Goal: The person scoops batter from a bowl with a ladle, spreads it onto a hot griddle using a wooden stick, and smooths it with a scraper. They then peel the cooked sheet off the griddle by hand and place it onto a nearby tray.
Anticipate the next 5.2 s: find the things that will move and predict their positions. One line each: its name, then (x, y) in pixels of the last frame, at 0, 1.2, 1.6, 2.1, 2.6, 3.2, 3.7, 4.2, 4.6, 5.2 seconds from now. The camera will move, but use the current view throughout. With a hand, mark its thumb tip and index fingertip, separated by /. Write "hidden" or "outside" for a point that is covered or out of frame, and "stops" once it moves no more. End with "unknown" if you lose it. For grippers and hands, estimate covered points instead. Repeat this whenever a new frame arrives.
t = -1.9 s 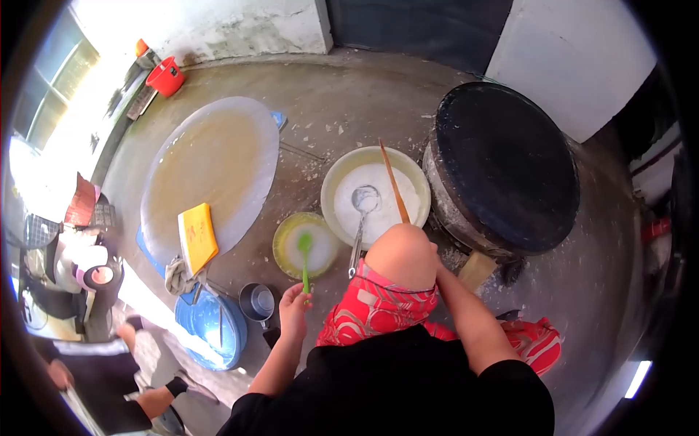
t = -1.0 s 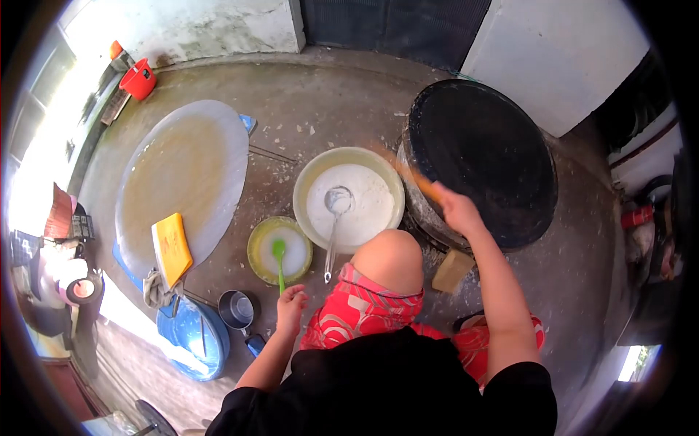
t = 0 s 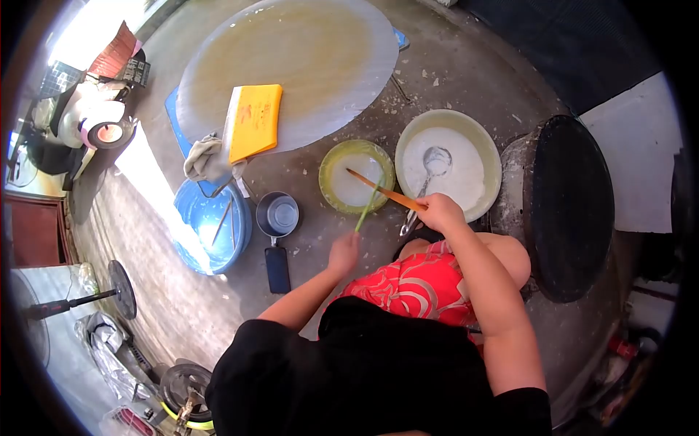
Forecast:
long wooden spreading stick: (389, 193) (522, 213) (553, 259) (562, 253) (579, 257) (577, 259) (577, 259) (578, 267) (578, 263) (571, 259)
green plastic spoon: (368, 205) (352, 199) stops
beige cloth: (205, 158) (205, 158) (204, 153) (134, 132) (505, 336) hidden hidden hidden hidden outside
left hand: (354, 233)/(352, 236) (250, 211)/(233, 195) (203, 158)/(201, 154) (99, 133)/(119, 105) (486, 350)/(547, 311) unknown
right hand: (421, 212)/(420, 202) (550, 293)/(550, 279) (556, 328)/(557, 316) (549, 319)/(547, 308) (551, 325)/(551, 312) stops

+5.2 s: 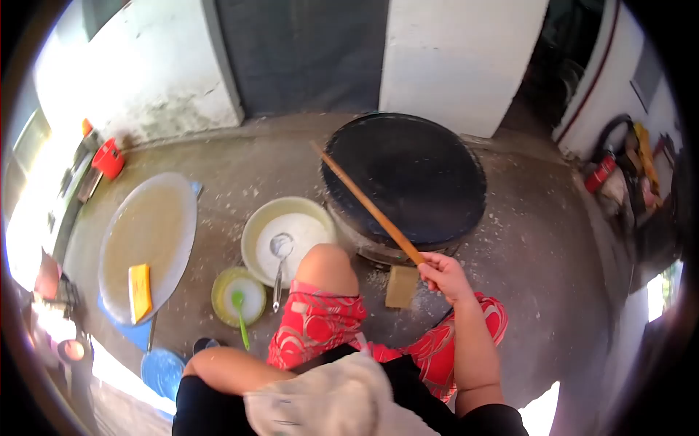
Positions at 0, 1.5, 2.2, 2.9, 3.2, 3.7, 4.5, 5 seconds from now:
long wooden spreading stick: (374, 210) (368, 210) (371, 210) (367, 220) (365, 224) (367, 223) (364, 225) (359, 226)
metal ladle: (280, 268) (280, 268) (280, 268) (280, 268) (280, 268) (278, 261) (288, 260) (277, 242)
beige cloth: (333, 400) (235, 348) (134, 327) stops
yellow plastic scraper: (140, 292) (140, 292) (140, 292) (151, 277) stops
left hand: outside (244, 361)/(250, 357) (135, 343)/(134, 342) (179, 297)/(154, 287) (218, 296)/(196, 277) (275, 266)/(284, 271) (269, 280)/(269, 283) (270, 261)/(270, 263)
right hand: (421, 268)/(417, 256) (416, 269)/(414, 255) (420, 265)/(418, 256) (415, 270)/(414, 260) (414, 272)/(411, 263) (416, 272)/(414, 264) (412, 281)/(413, 275) (407, 279)/(409, 273)

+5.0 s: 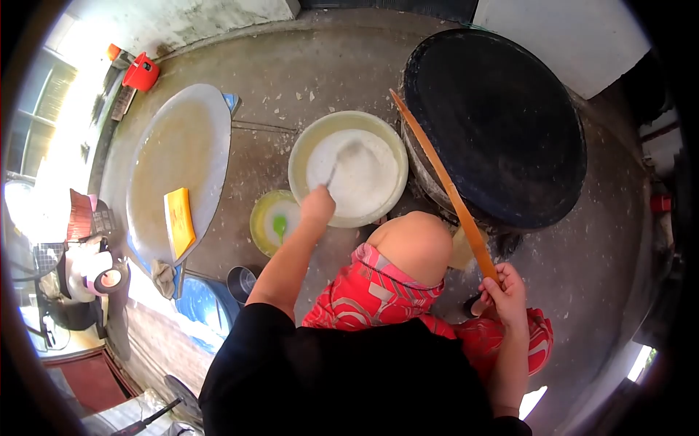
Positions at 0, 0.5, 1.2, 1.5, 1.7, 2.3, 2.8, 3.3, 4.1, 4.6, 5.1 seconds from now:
long wooden spreading stick: (450, 189) (454, 183) (463, 179) (481, 185) (496, 181) (492, 165) (517, 138) (485, 109) (486, 113) (475, 86) (486, 87)
metal ladle: (335, 169) (344, 190) (299, 184) (310, 147) (328, 110) (332, 100) (425, 71) (425, 89) (432, 55) (432, 22) (360, 118)
left hand: (324, 198)/(324, 198) (335, 217)/(334, 220) (278, 224)/(295, 225) (284, 191)/(308, 190) (298, 156)/(326, 156) (304, 134)/(333, 136) (423, 96)/(433, 95) (428, 119)/(431, 112) (428, 74)/(434, 72) (420, 40)/(448, 32) (347, 152)/(367, 135)
right hand: (487, 280)/(491, 271) (489, 275)/(492, 267) (504, 261)/(498, 262) (502, 282)/(506, 275) (517, 279)/(518, 270) (516, 243)/(520, 227) (540, 216)/(547, 192) (519, 174)/(519, 149) (530, 186)/(529, 161) (499, 145)/(499, 122) (509, 144)/(506, 122)

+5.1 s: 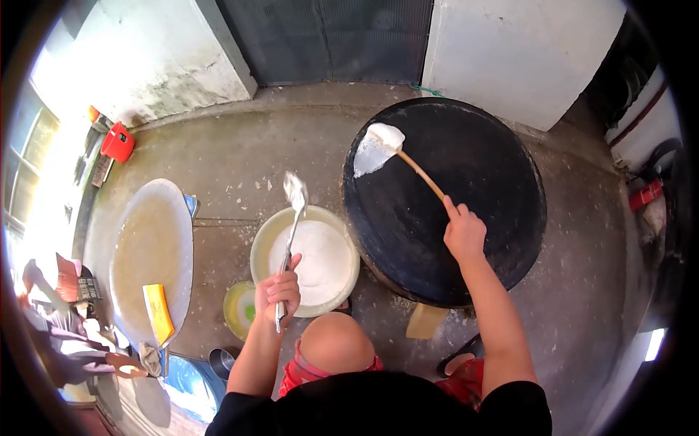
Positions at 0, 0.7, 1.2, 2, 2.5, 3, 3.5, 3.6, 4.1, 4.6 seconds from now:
long wooden spreading stick: (422, 174) (432, 158) (422, 151) (475, 153) (461, 152) (505, 169) (523, 195) (522, 200) (526, 189) (499, 185)
metal ladle: (291, 240) (297, 280) (297, 280) (298, 278) (298, 276) (300, 276) (287, 278) (280, 274) (282, 267) (290, 264)
left hand: (282, 272)/(298, 256) (293, 294)/(302, 285) (295, 293)/(304, 285) (294, 292)/(303, 285) (295, 290)/(305, 284) (294, 290)/(304, 285) (283, 290)/(292, 284) (278, 287)/(287, 281) (277, 281)/(289, 272) (286, 279)/(298, 272)
right hand: (449, 229)/(445, 208) (447, 206)/(448, 185) (452, 202)/(454, 178) (476, 199)/(485, 179) (471, 202)/(482, 178) (495, 224)/(509, 198) (518, 241)/(528, 224) (520, 250)/(527, 234) (537, 226)/(536, 214) (511, 219)/(509, 210)

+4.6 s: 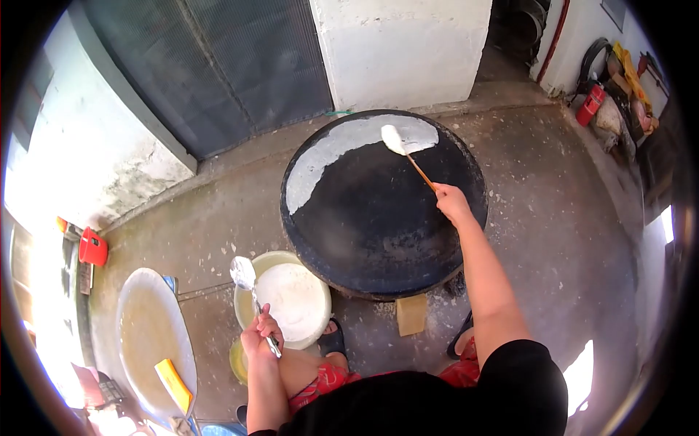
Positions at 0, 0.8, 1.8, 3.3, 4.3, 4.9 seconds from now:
long wooden spreading stick: (418, 169) (425, 173) (372, 200) (286, 243) (337, 301) (350, 294)
metal ladle: (256, 302) (255, 305) (263, 313) (248, 320) (246, 321) (252, 322)
left hand: (258, 315)/(265, 306) (256, 317)/(266, 309) (262, 322)/(274, 317) (250, 328)/(259, 325) stops
right hand: (442, 193)/(438, 186) (432, 200)/(429, 193) (401, 225)/(396, 217) (311, 289)/(308, 260) (331, 330)/(341, 302) (358, 330)/(361, 303)

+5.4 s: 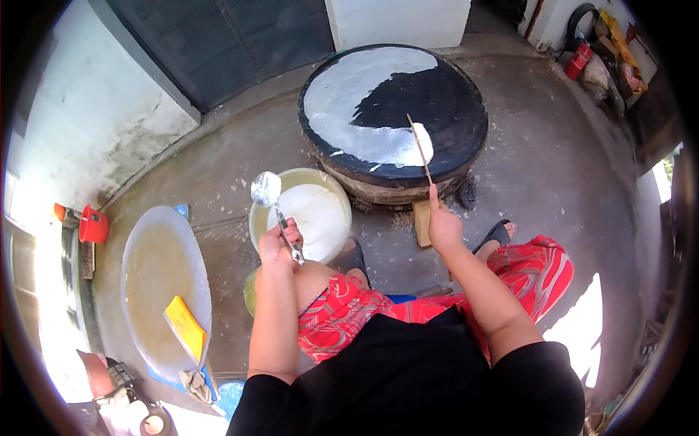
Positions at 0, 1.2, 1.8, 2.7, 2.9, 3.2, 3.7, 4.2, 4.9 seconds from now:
long wooden spreading stick: (426, 169) (479, 137) (464, 125) (475, 99) (476, 83) (466, 86) (446, 89) (425, 96) (409, 104)
metal ladle: (278, 215) (293, 208) (304, 199) (310, 183) (312, 178) (314, 181) (305, 188) (303, 190) (300, 195)
left hand: (278, 223)/(289, 219) (290, 215)/(300, 210) (302, 206)/(310, 201) (305, 195)/(317, 189) (309, 189)/(320, 183) (309, 191)/(322, 185) (302, 200)/(316, 193) (299, 202)/(312, 195) (297, 205)/(308, 199)
right hand: (434, 219)/(434, 185) (498, 173)/(492, 156) (501, 151)/(495, 134) (506, 115)/(494, 101) (495, 97)/(483, 84) (482, 96)/(476, 89) (462, 103)/(457, 99) (447, 117)/(442, 112) (442, 117)/(436, 112)

